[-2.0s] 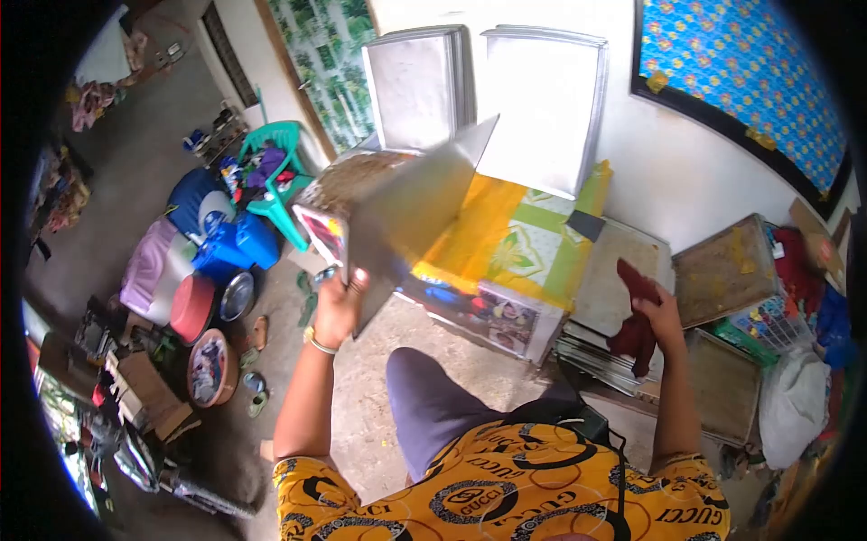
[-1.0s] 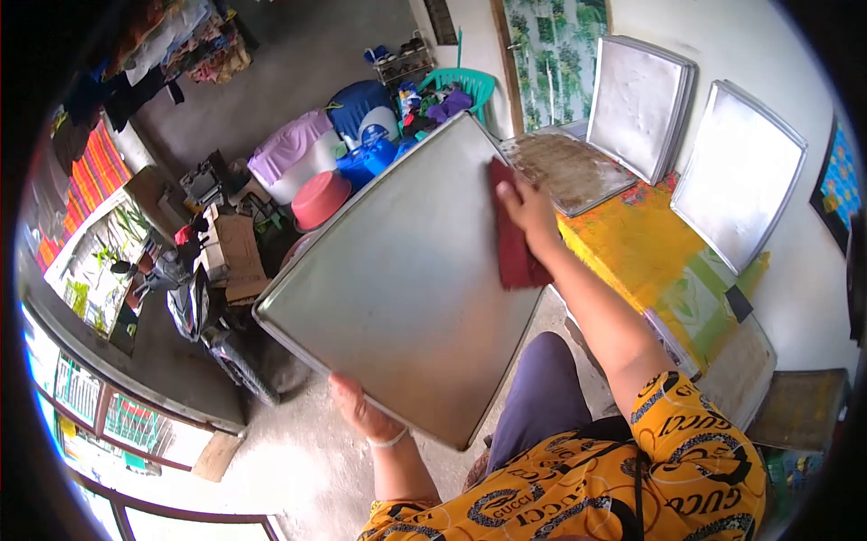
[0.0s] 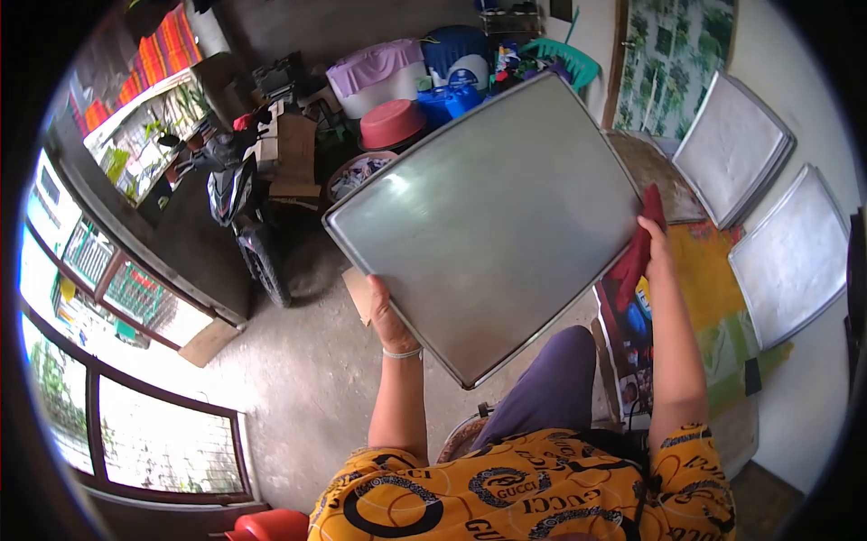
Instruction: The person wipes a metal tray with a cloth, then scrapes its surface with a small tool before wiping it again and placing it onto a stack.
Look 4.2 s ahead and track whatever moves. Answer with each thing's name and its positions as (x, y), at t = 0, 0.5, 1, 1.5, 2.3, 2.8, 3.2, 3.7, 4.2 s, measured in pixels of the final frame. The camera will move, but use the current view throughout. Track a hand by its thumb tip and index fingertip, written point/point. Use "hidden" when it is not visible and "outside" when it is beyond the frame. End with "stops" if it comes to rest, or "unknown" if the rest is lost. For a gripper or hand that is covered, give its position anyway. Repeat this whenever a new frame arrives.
shiny metal tray: (488, 223) (573, 224) (660, 250) (650, 275) (587, 193) (556, 152) (686, 169) (690, 334) (739, 226)
dark red cloth: (637, 250) (724, 259) (766, 239) (597, 217) (635, 288) (622, 338) (695, 370) stops
left hand: (367, 278)/(389, 256) (454, 266)/(463, 260) (515, 250)/(523, 256) (593, 287)/(588, 268) (395, 273)/(406, 226) (372, 210)/(376, 172) (602, 238)/(600, 218) (625, 361)/(664, 378) (621, 220)/(619, 232)
right hand: (641, 215)/(641, 210) (736, 232)/(741, 218) (787, 232)/(802, 212) (647, 275)/(681, 229) (680, 273)/(689, 253) (647, 359)/(651, 331) (766, 334)/(743, 320) (757, 372)/(745, 359) (734, 359)/(744, 350)

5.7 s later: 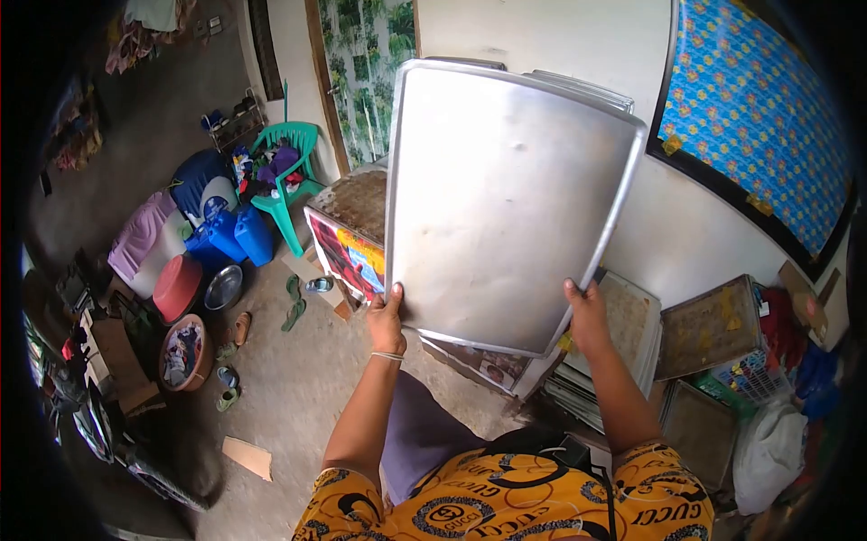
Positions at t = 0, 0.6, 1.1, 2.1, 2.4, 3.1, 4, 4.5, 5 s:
shiny metal tray: (501, 210) (634, 118) (575, 140) (557, 159) stops
left hand: (397, 285)/(399, 286) (419, 359)/(406, 354) (411, 377)/(394, 365) (409, 377)/(394, 364) (409, 378)/(394, 365) (410, 378)/(396, 364) (411, 377)/(396, 364) (414, 378)/(401, 364) (416, 438)/(412, 414)
right hand: (568, 283)/(564, 278) (660, 184)/(661, 180) (608, 175)/(608, 176) (583, 201)/(600, 197) (587, 203)/(599, 200) (538, 206)/(528, 177) (595, 249)/(596, 246) (614, 425)/(633, 413) (624, 340)/(629, 336)

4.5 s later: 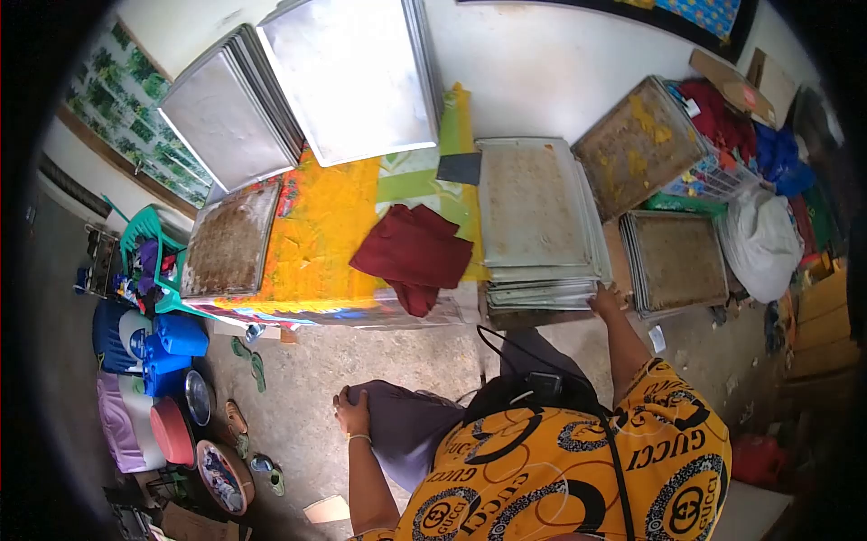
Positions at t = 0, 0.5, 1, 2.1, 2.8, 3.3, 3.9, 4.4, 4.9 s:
dark red cloth: (413, 254) (413, 254) (413, 254) (403, 258) (396, 194) (318, 190) (289, 358) (335, 279) (527, 217)
left hand: (365, 393)/(345, 386) (405, 450)/(385, 431) (406, 437)/(383, 427) (399, 431)/(383, 419) (388, 434)/(375, 423) (382, 433)/(371, 420) (378, 433)/(368, 421) (378, 437)/(370, 426) (389, 438)/(375, 425)
right hand: (586, 302)/(599, 278) (545, 221)/(547, 212) (476, 172)/(489, 180) (400, 262)/(397, 216) (350, 207)/(358, 173) (282, 195)/(291, 173) (258, 353)/(250, 345) (323, 312)/(304, 293) (505, 214)/(507, 197)

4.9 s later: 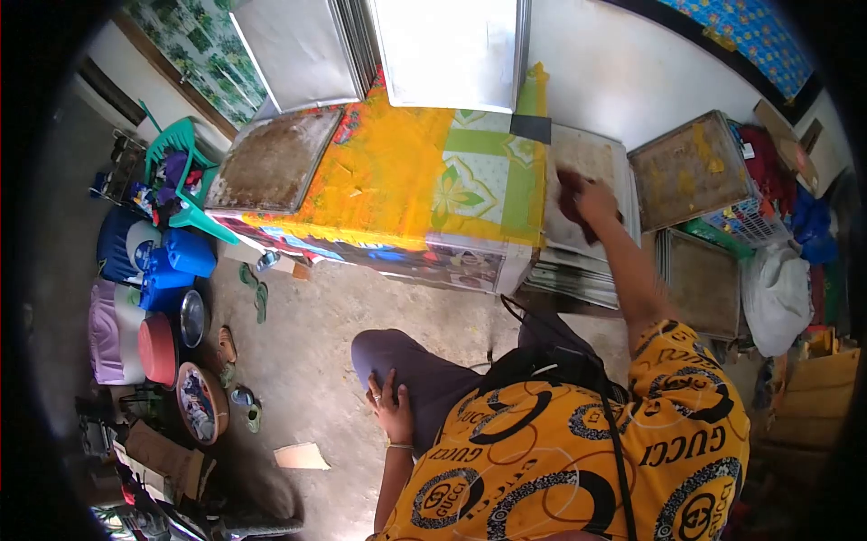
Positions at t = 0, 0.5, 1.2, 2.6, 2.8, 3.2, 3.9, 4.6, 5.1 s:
dark red cloth: (583, 203) (463, 265) (377, 422) (376, 374) (380, 376) (376, 375) (372, 376) (566, 197) (491, 129)
stained metal tray: (585, 183) (585, 183) (577, 191) (720, 263) (710, 211) (503, 187) (446, 222) (446, 222) (441, 229)
left hand: (404, 388)/(393, 372) (489, 285)/(492, 271) (376, 421)/(376, 410) (386, 386)/(379, 380) (381, 390)/(382, 385) (380, 393)/(376, 385) (378, 382)/(374, 374) (425, 328)/(423, 320) (424, 343)/(430, 341)
right hand: (569, 193)/(573, 178) (523, 304)/(512, 265) (623, 254)/(614, 256) (797, 245)/(791, 253) (820, 252)/(812, 244) (658, 174)/(632, 161) (592, 207)/(593, 202) (567, 184)/(570, 167) (538, 103)/(558, 104)

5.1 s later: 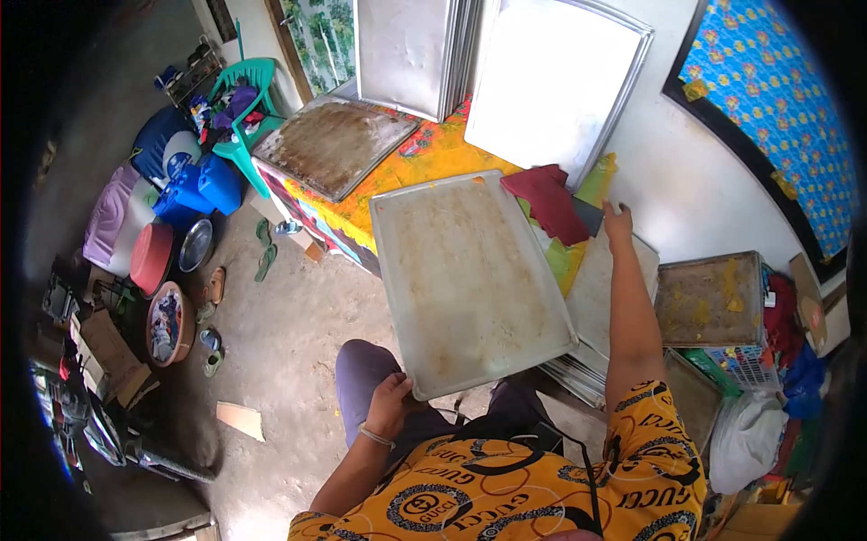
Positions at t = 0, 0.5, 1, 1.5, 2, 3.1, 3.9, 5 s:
stained metal tray: (469, 281) (466, 282) (462, 272) (462, 272) (462, 272) (462, 267) stops
small black scraper: (587, 216) (632, 217) (580, 319) (539, 347) (466, 408) (475, 386) (471, 372) (421, 267)
left hand: (410, 378)/(417, 377) (417, 381)/(426, 378) (423, 364)/(443, 359) (418, 375)/(435, 366) (439, 402)/(444, 399) (440, 377)/(448, 378) (441, 374)/(449, 378) (448, 376)/(452, 384)
right hand: (601, 195)/(617, 202) (640, 220)/(640, 227) (596, 323)/(592, 318) (554, 334)/(543, 328) (479, 407)/(469, 386) (511, 394)/(472, 381) (497, 386)/(467, 370) (443, 272)/(416, 263)

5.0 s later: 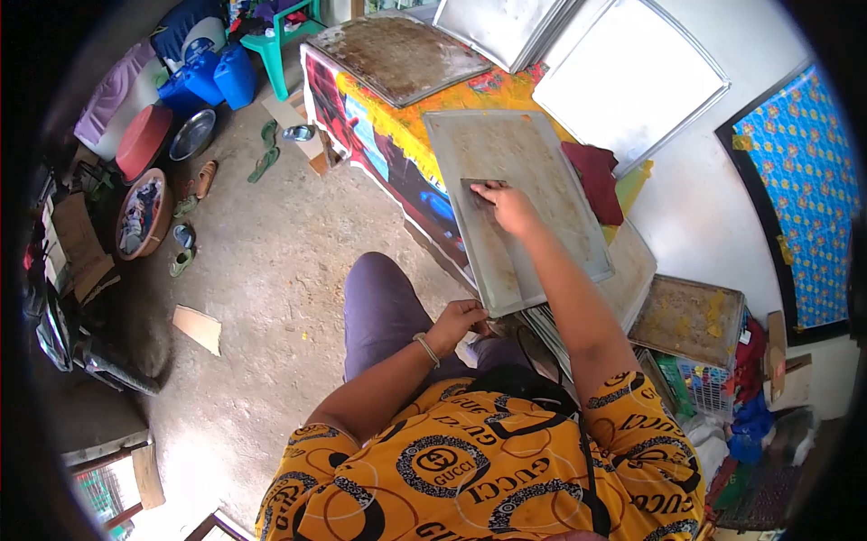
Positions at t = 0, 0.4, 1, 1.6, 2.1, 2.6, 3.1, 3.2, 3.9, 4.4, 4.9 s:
small black scraper: (484, 193) (513, 293) (505, 297) (485, 224) (470, 186) (464, 152) (544, 298) (550, 292) (555, 284) (525, 169) (576, 272)
left hand: (486, 310)/(487, 319) (480, 288)/(482, 274) (479, 296)/(481, 270) (479, 297)/(484, 271) (478, 293)/(481, 269) (479, 292)/(487, 273) (481, 289)/(488, 280) stops
right hand: (502, 206)/(477, 189) (530, 306)/(505, 284) (519, 310)/(495, 286) (499, 237)/(473, 215) (485, 204)/(463, 182) (479, 164)/(455, 151) (557, 315)/(534, 290) (563, 311)/(541, 284) (573, 300)/(548, 276) (539, 184)/(515, 166) (583, 295)/(569, 268)

